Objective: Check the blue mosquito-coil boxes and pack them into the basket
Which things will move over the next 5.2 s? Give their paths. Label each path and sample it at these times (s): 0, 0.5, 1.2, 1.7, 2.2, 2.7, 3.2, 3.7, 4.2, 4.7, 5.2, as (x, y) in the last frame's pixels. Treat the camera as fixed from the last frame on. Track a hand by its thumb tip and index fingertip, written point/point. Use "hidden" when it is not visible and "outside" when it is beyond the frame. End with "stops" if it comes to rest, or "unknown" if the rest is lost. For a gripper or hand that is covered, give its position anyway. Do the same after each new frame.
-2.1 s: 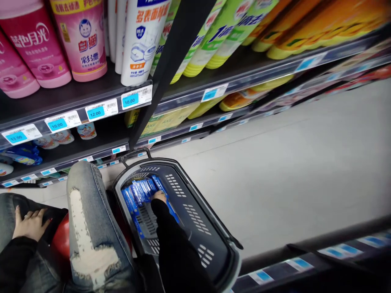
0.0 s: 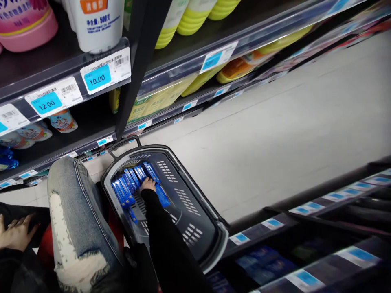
bunch of blue mosquito-coil boxes: (141, 173) (140, 174) (139, 175) (138, 175) (142, 174) (138, 175) (144, 171) (143, 173) (144, 180) (140, 180) (138, 181)

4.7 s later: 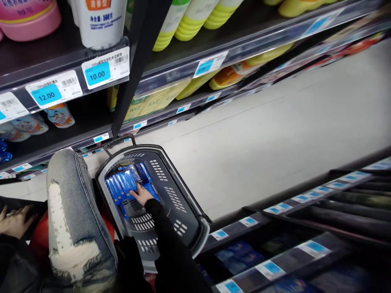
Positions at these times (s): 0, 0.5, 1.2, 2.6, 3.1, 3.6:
bunch of blue mosquito-coil boxes: (133, 177) (131, 178) (132, 170) (149, 198) hidden hidden
right hand: (131, 191)/(135, 182) (129, 186)/(139, 176) (131, 177)/(140, 169) (146, 204)/(165, 207) unknown

